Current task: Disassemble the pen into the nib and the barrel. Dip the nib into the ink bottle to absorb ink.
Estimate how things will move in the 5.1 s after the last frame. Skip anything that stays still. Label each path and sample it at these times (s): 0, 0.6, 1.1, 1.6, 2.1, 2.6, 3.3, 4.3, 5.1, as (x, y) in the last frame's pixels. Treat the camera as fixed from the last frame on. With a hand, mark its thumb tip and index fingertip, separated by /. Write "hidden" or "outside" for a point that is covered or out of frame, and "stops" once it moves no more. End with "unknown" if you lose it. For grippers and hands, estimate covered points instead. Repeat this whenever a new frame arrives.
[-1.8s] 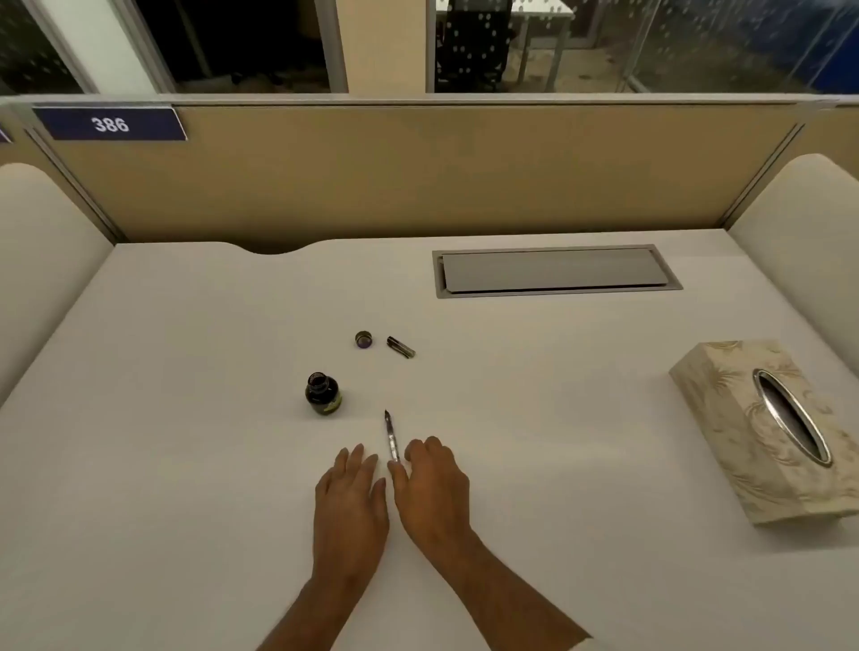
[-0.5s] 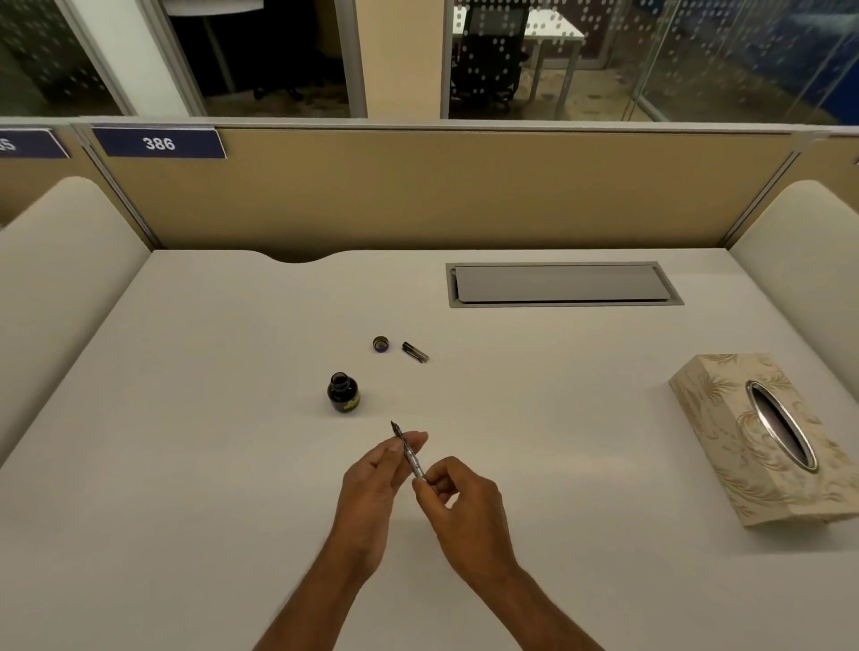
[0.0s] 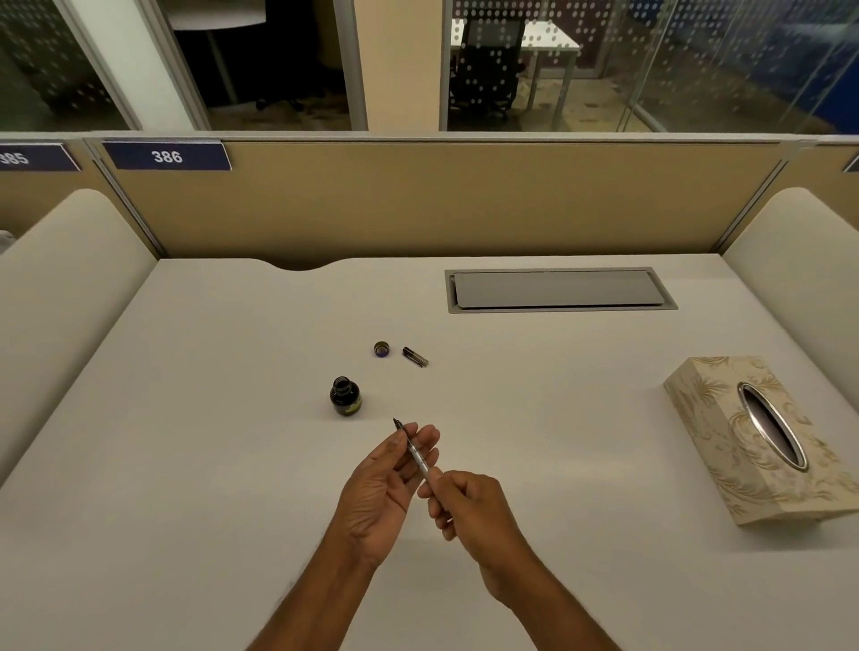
silver pen barrel: (425, 470) (437, 472) (448, 481) (452, 486) (451, 485) (451, 485) (439, 465) (466, 471) (465, 472)
left hand: (405, 438)/(420, 430) (405, 441)/(417, 430) (403, 440)/(417, 429) (405, 440)/(419, 428) (403, 437)/(418, 425) (402, 437)/(416, 425) (398, 431)/(411, 421) (382, 429)/(393, 420) (383, 429)/(393, 421)
right hand: (434, 468)/(418, 500) (444, 465)/(436, 481) (443, 459)/(434, 470) (442, 464)/(434, 473) (435, 468)/(433, 467) (434, 465)/(435, 463) (441, 472)/(437, 465) (465, 470)/(464, 477) (454, 474)/(462, 473)

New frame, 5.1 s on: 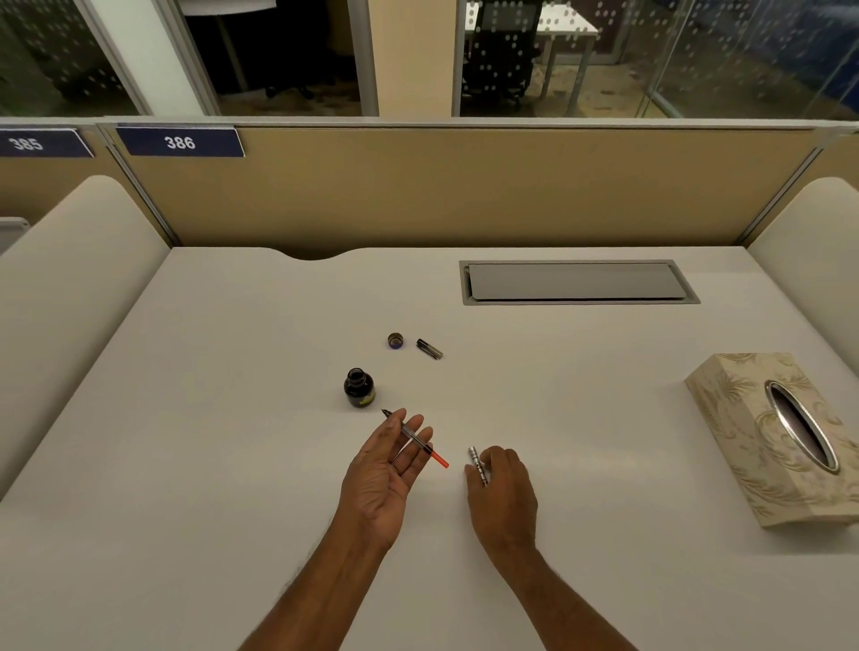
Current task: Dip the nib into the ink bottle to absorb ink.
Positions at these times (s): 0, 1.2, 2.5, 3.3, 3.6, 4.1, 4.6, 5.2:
pen nib section with red-tipped converter: (413, 438) (412, 436) (377, 375) (362, 370) (359, 369) (354, 368) stops
left hand: (400, 422)/(410, 414) (399, 421)/(409, 412) (372, 374)/(386, 369) (367, 374)/(380, 367) (365, 377)/(376, 367) (360, 371)/(368, 362) (358, 367)/(367, 356) (355, 355)/(376, 351)
right hand: (470, 468)/(478, 468) (470, 451)/(473, 451) (393, 383)/(382, 374) (373, 370)/(363, 358) (371, 370)/(360, 358) (367, 367)/(358, 359) (369, 363)/(361, 356) (358, 360)/(361, 359)

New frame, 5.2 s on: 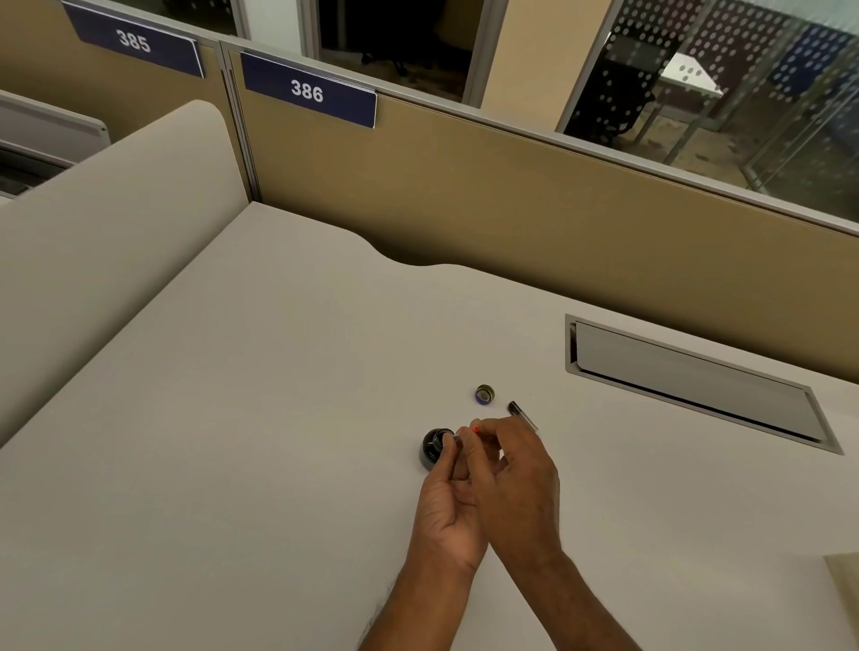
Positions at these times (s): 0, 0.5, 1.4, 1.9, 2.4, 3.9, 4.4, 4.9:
left hand: (472, 431)/(489, 425) (463, 434)/(483, 424) (464, 441)/(484, 430) (461, 437)/(481, 426) (462, 438)/(482, 427) (458, 439)/(476, 430) (456, 433)/(479, 419) (453, 433)/(477, 418)

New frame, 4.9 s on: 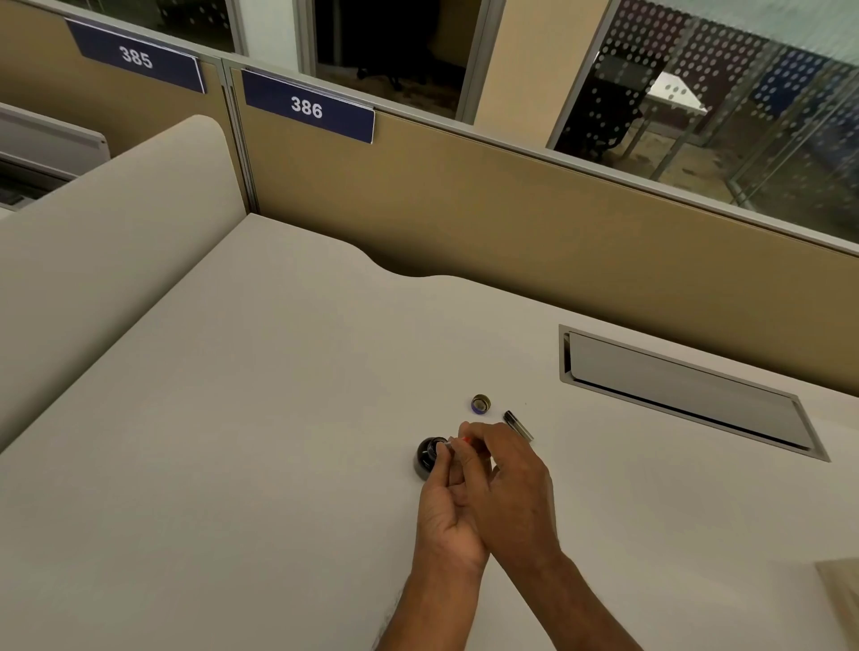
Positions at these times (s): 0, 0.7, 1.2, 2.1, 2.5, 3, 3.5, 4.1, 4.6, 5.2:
right hand: (461, 445)/(462, 436) (464, 444)/(462, 446) (464, 448)/(465, 452) (465, 451)/(467, 455) (468, 452)/(468, 457) (471, 452)/(469, 459) (470, 454)/(467, 460) (467, 454)/(465, 449) (466, 455)/(465, 444) (466, 454)/(464, 456)

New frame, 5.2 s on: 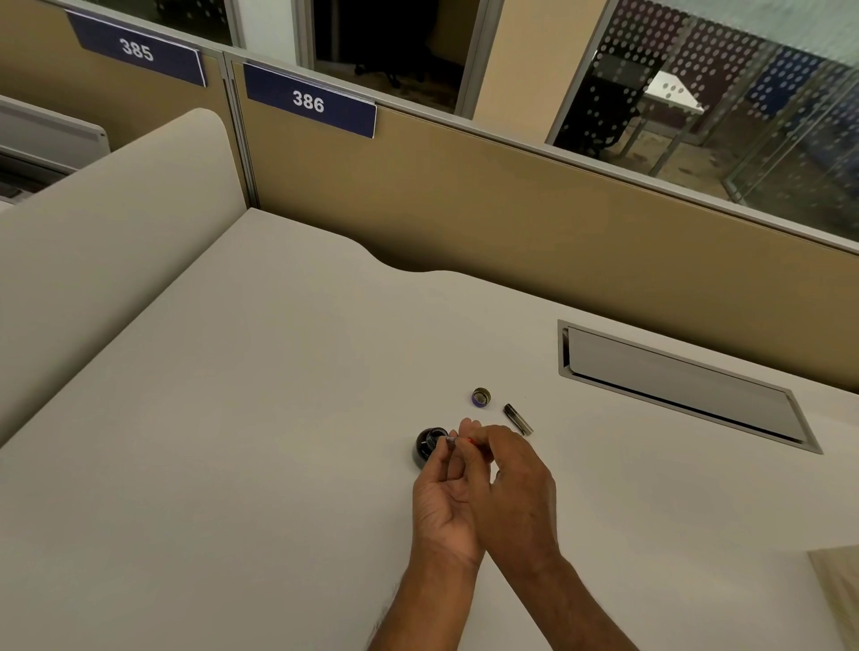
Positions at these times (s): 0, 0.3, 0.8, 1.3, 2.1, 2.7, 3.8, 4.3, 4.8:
right hand: (468, 444)/(466, 445) (470, 446)/(468, 431) (470, 443)/(465, 437) (467, 442)/(463, 440) (461, 444)/(461, 432) (463, 443)/(460, 435) (457, 437)/(454, 430) (452, 434)/(453, 430) (455, 438)/(455, 441)

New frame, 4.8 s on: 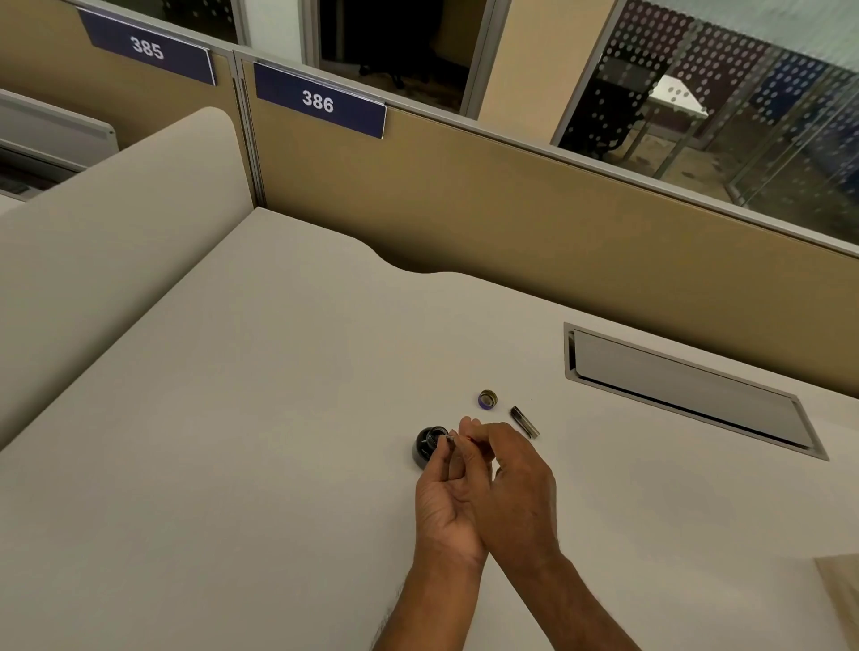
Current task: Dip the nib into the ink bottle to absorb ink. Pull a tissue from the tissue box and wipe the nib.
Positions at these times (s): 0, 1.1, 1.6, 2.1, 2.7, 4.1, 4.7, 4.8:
pen nib section with red-tipped converter: (451, 442) (471, 453) (473, 460) (488, 458) (597, 503) outside outside outside
left hand: (456, 436)/(478, 423) (474, 450)/(494, 447) (469, 462)/(481, 457) (486, 468)/(501, 462) (603, 525)/(606, 503) outside outside outside
right hand: (465, 441)/(465, 444) (490, 469)/(488, 461) (497, 484)/(496, 481) (510, 505)/(512, 498) (634, 567)/(641, 558) outside outside outside

